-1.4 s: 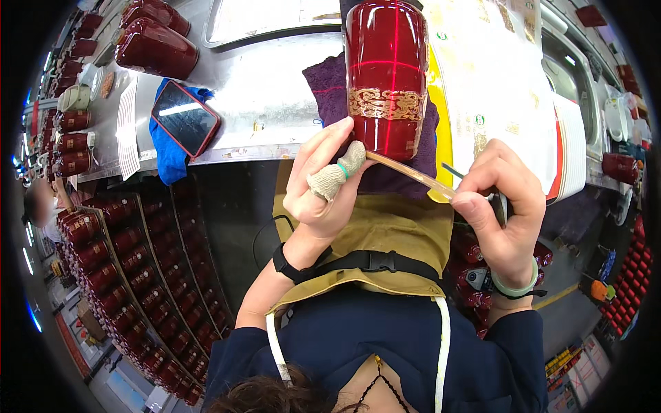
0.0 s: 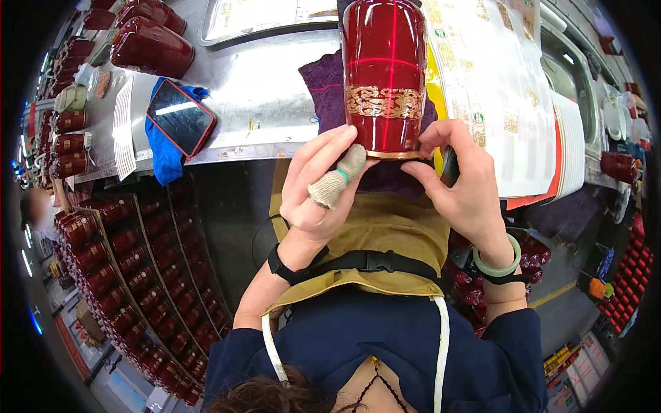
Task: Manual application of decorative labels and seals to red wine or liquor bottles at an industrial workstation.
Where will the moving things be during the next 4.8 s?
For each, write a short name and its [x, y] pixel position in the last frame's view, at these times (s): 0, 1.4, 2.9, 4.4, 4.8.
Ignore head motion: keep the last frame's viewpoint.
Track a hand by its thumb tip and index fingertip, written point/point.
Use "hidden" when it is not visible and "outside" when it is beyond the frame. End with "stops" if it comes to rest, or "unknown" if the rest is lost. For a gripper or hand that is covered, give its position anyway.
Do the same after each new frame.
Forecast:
thin gold strip: [393, 155] [415, 156] [400, 160] stops
dark green scraper card: [449, 165] [468, 172] [470, 177] [466, 175] [464, 169]
left hand: [366, 154]/[356, 133] [376, 153]/[376, 148] [365, 145]/[358, 150] [360, 151]/[365, 144] [371, 158]/[372, 154]
right hand: [407, 170]/[425, 143] [445, 165]/[445, 160] [427, 169]/[443, 169] [420, 163]/[431, 164] [423, 153]/[435, 158]

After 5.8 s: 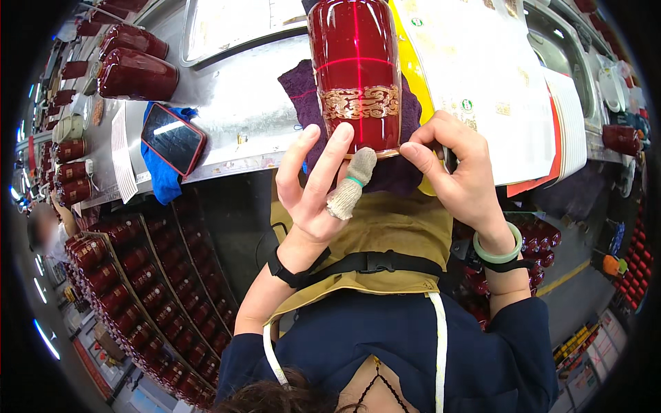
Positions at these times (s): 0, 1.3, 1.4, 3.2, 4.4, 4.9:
thin gold strip: [384, 154] [375, 155] [375, 154] [365, 154] [358, 150] [353, 151]
dark green scraper card: [448, 160] [448, 163] [448, 163] [429, 147] [404, 169] [399, 173]
left hand: [350, 155]/[350, 160] [339, 155]/[339, 146] [339, 156]/[339, 147] [346, 151]/[336, 136] [347, 148]/[325, 110] [343, 146]/[330, 105]
right hand: [402, 149]/[417, 149] [398, 152]/[412, 152] [398, 152]/[412, 151] [386, 145]/[396, 148] [407, 139]/[407, 134] [400, 142]/[401, 137]

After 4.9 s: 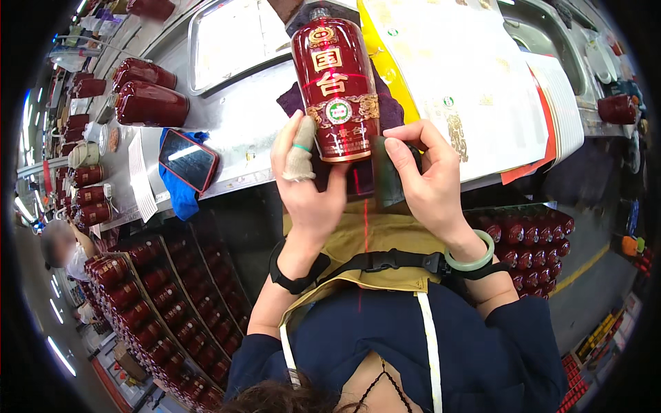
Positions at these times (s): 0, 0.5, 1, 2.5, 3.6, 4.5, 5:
red bottle with gold lettering: [336, 88] [333, 88] [335, 88] [340, 94] [347, 91] stops
thin gold strip: [347, 157] [351, 158] [346, 158] [354, 166] [360, 162] [356, 163] [360, 168]
dark green scraper card: [388, 171] [390, 170] [384, 172] [449, 127] hidden [405, 54] [400, 71]
left hand: [338, 154]/[320, 118] [349, 153]/[330, 119] [337, 155]/[308, 117] [257, 63]/[239, 51] [370, 154]/[304, 77] [321, 70]/[302, 50] [323, 70]/[311, 52]
right hand: [386, 143]/[387, 139] [392, 140]/[390, 136] [392, 140]/[393, 137] [457, 101]/[446, 103] [493, 20]/[497, 20] [352, 54]/[365, 26] [353, 67]/[371, 43]

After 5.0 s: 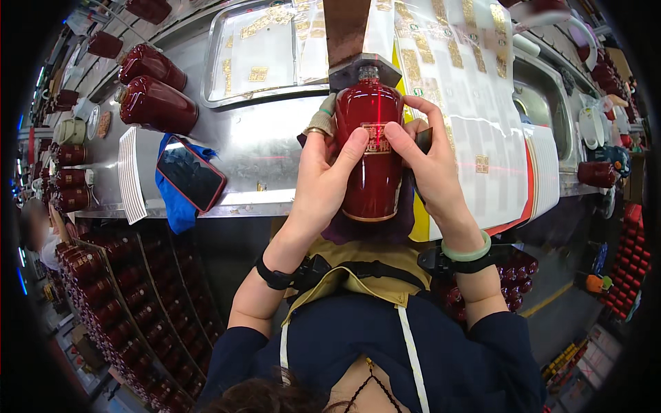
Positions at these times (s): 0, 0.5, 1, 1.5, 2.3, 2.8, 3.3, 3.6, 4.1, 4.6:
dark green scraper card: [423, 140] [426, 145] [423, 144] [423, 146] [423, 157] [394, 190] [395, 188] [393, 190] [429, 158] [421, 141]
left hand: [361, 130]/[345, 99] [347, 124]/[346, 101] [362, 130]/[350, 100] [361, 124]/[352, 100] [350, 127]/[347, 102] [367, 139]/[347, 103] [360, 133]/[346, 103] [359, 133]/[347, 103] [328, 120]/[323, 97] [364, 135]/[345, 101]
right hand: [386, 130]/[401, 104] [393, 125]/[400, 103] [386, 128]/[399, 102] [392, 125]/[400, 100] [426, 131]/[421, 106] [398, 172]/[395, 152] [397, 172]/[396, 154] [393, 171]/[395, 153] [429, 125]/[415, 119] [386, 132]/[397, 134]

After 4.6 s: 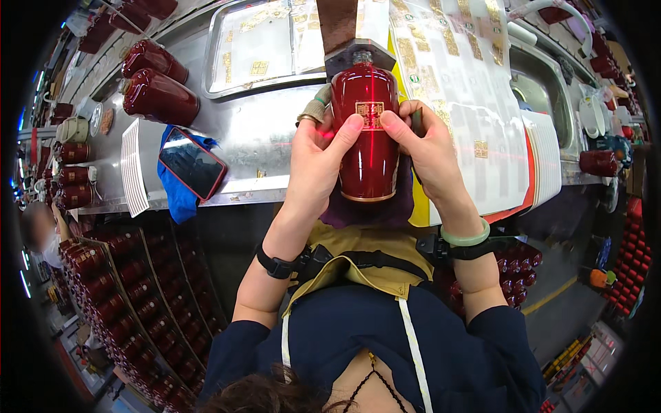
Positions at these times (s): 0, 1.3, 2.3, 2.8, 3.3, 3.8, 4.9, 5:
red bottle with gold lettering: [367, 130] [366, 130] [365, 132] [365, 132] [361, 122] [404, 184] [462, 330] [463, 323]
dark green scraper card: [417, 124] [412, 103] [384, 112] [412, 105] [445, 99] [480, 94] hidden hidden
left hand: [360, 117]/[341, 87] [378, 123]/[346, 86] [271, 102]/[297, 92] [257, 114]/[292, 94] [279, 111]/[317, 103] [389, 179]/[386, 134] [488, 229]/[512, 202] [483, 219]/[505, 192]
right hand: [382, 115]/[393, 117] [417, 98]/[410, 75] [397, 123]/[389, 112] [362, 79]/[352, 65] [380, 158]/[361, 157] [453, 98]/[458, 80] [465, 336]/[463, 337] [465, 328]/[463, 329]

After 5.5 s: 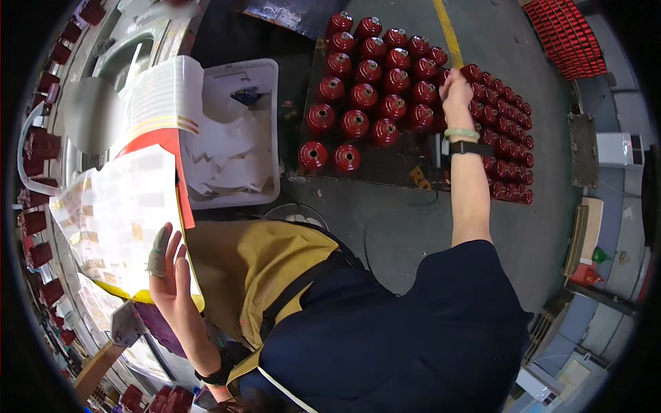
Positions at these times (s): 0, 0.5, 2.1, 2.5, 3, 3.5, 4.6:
dark green scraper card: hidden outside [102, 312] [152, 348] [162, 327] [171, 307] hidden
plain red bottle: hidden hidden [180, 407] [168, 399] [150, 347] stops
left hand: [180, 257]/[164, 230] [197, 294]/[168, 261] [170, 391]/[181, 405] [176, 408]/[157, 371] [144, 346]/[144, 322] [174, 322]/[145, 353] [180, 329]/[150, 350]
right hand: [455, 68]/[452, 71] outside [72, 301]/[81, 306] [181, 367]/[142, 347] [194, 343]/[132, 319] [182, 311]/[144, 310] [106, 269]/[101, 247]

